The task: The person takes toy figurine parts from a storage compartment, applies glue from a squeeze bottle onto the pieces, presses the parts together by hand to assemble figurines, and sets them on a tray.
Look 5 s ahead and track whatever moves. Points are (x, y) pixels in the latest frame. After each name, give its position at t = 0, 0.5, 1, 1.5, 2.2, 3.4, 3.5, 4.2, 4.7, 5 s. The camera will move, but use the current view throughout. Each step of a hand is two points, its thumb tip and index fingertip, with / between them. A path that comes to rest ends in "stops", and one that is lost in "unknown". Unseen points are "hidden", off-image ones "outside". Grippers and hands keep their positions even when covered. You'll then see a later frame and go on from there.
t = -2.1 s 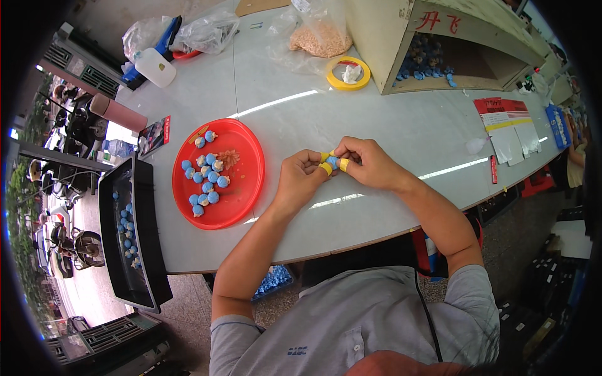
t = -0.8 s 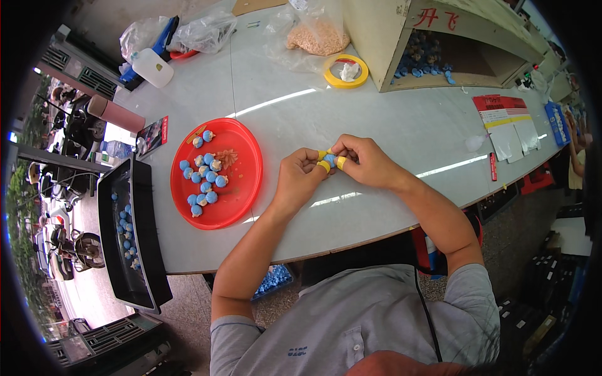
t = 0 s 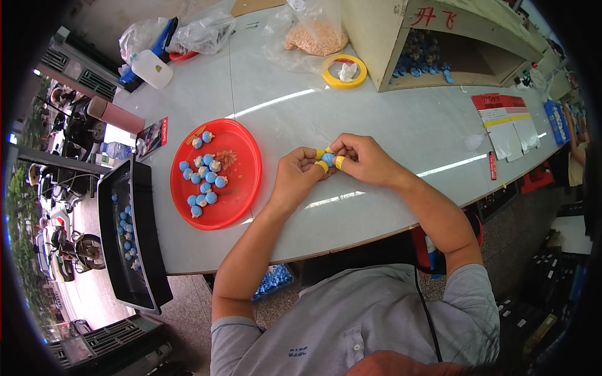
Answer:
blue toy figurine head: (328, 160) (329, 161) (329, 159) (327, 157) (325, 153) (334, 161) (334, 161) (332, 167) (321, 158) (291, 143)
left hand: (324, 162)/(324, 155) (325, 163)/(325, 157) (324, 163)/(323, 156) (322, 160)/(322, 153) (321, 154)/(322, 150) (337, 168)/(337, 154) (336, 167)/(337, 154) (324, 167)/(338, 160) (317, 154)/(323, 148) (286, 143)/(284, 139)
right hand: (339, 160)/(333, 153) (339, 160)/(334, 155) (339, 159)/(333, 155) (338, 158)/(330, 152) (338, 163)/(328, 148) (334, 167)/(343, 152) (334, 168)/(343, 152) (333, 172)/(343, 159) (329, 170)/(336, 149) (346, 136)/(357, 118)

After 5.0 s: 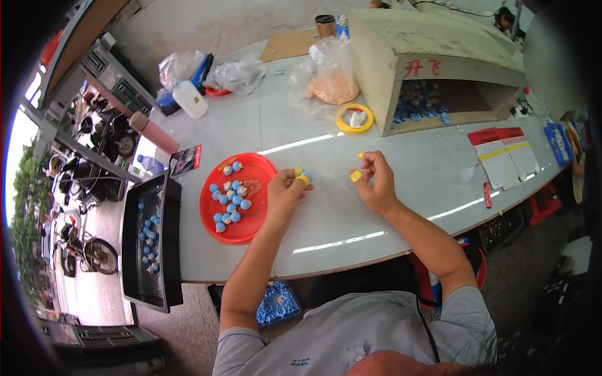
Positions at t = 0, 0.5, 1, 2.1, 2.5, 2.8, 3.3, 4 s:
blue toy figurine head: (307, 177) (267, 175) (231, 174) stops
blue toy figurine head: hidden hidden hidden (341, 197) (347, 197) (350, 202) (353, 209) (354, 212)
small glue squeeze bottle: (468, 174) (468, 174) hidden (470, 175) (432, 173) (380, 204) (382, 214) (380, 218)
left hand: (302, 177)/(301, 174) (245, 197)/(236, 189) (270, 208)/(264, 192) (340, 198)/(342, 190) (345, 199)/(348, 190) (347, 201)/(352, 196) (352, 210)/(355, 204) (353, 213)/(356, 207)
right hand: (352, 172)/(362, 158) (410, 119)/(418, 111) (413, 105)/(416, 97) (463, 174)/(483, 168) (425, 176)/(429, 169) (371, 208)/(375, 192) (372, 214)/(376, 205) (371, 215)/(373, 208)

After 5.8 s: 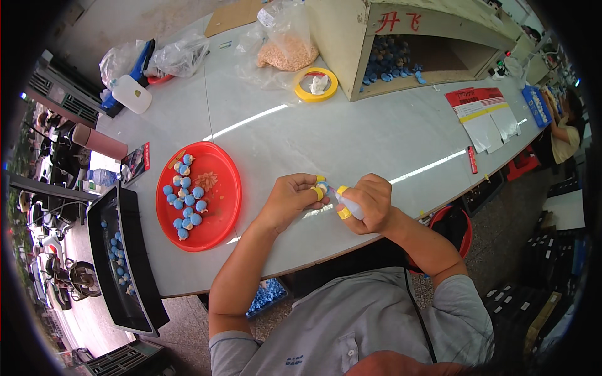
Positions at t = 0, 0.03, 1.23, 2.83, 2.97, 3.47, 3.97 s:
blue toy figurine head: (322, 188) (322, 188) (319, 179) (311, 156) (308, 156) (305, 154) (313, 154)
small blue figurine part: hidden hidden hidden (329, 147) (321, 152) (315, 152) (329, 148)
small glue squeeze bottle: (350, 205) (350, 205) (455, 136) stops
left hand: (321, 188)/(324, 183) (321, 188)/(323, 183) (315, 183)/(317, 172) (307, 159)/(306, 150) (303, 159)/(303, 150) (302, 157)/(301, 148) (310, 157)/(307, 148)
right hand: (343, 202)/(347, 193) (343, 202)/(347, 193) (446, 136)/(452, 131) (332, 147)/(330, 142) (327, 149)/(326, 144) (324, 154)/(321, 145) (332, 149)/(331, 139)

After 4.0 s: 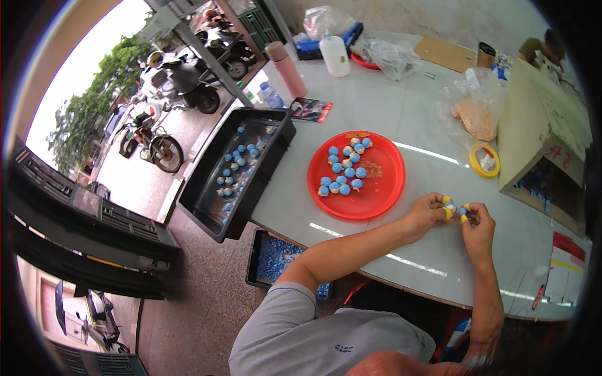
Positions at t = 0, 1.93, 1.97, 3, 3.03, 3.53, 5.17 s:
blue toy figurine head: (451, 208) (447, 213) (446, 213) (446, 215) (447, 216) (442, 223) hidden
small blue figurine part: (462, 211) (450, 214) (450, 215) (450, 217) (449, 217) hidden hidden
left hand: (448, 209)/(448, 200) (440, 214)/(444, 208) (440, 214)/(444, 208) (444, 212)/(446, 210) (444, 211)/(445, 211) (443, 213)/(444, 216) (444, 215)/(443, 221)
right hand: (464, 214)/(468, 205) (459, 221)/(461, 211) (459, 222)/(461, 211) (451, 221)/(455, 214) (449, 221)/(454, 214) (449, 216)/(450, 223) (450, 219)/(451, 226)

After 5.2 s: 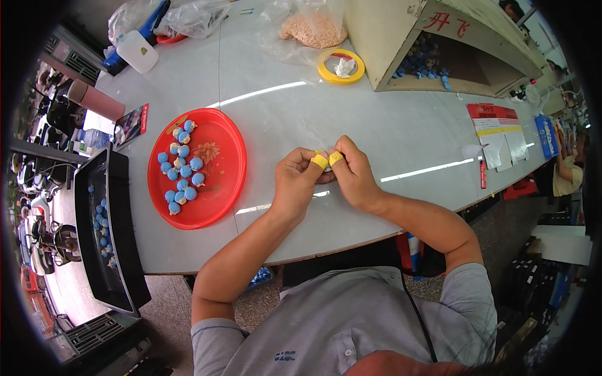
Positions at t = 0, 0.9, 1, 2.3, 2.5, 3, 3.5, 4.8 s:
left hand: (323, 153)/(326, 159) (323, 153)/(325, 158) (323, 153)/(326, 158) (317, 149)/(318, 145) (320, 156)/(321, 152) (320, 162)/(322, 158) (313, 151)/(321, 156) (209, 146)/(196, 134)
right hand: (334, 153)/(339, 159) (334, 153)/(339, 159) (334, 153)/(339, 160) (332, 149)/(327, 142) (334, 154)/(329, 150) (335, 159)/(332, 156) (334, 153)/(327, 151) (405, 87)/(407, 83)

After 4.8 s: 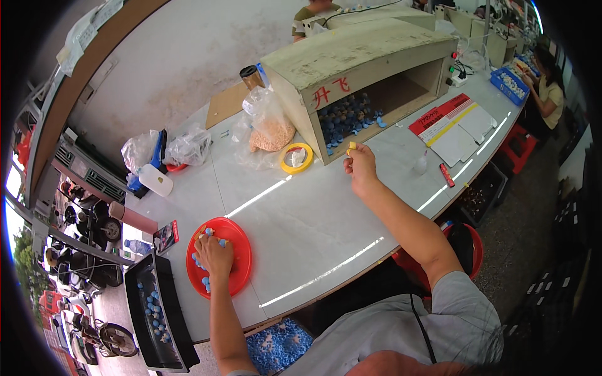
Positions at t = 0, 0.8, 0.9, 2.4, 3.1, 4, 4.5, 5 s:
small glue squeeze bottle: (420, 165) hidden hidden (388, 176) (332, 219) (331, 238) (329, 244) (329, 245)
left hand: (226, 243)/(215, 236) (294, 228)/(283, 216) (293, 229)/(282, 216) (311, 236)/(313, 229) (313, 240)/(316, 231) (317, 246)/(320, 237) (312, 240)/(315, 233) (312, 239)/(314, 232)
right hand: (348, 148)/(349, 144) (340, 131)/(344, 121) (343, 133)/(347, 123) (386, 179)/(388, 171) (331, 223)/(325, 212) (328, 241)/(326, 233) (326, 247)/(325, 238) (326, 246)/(325, 239)

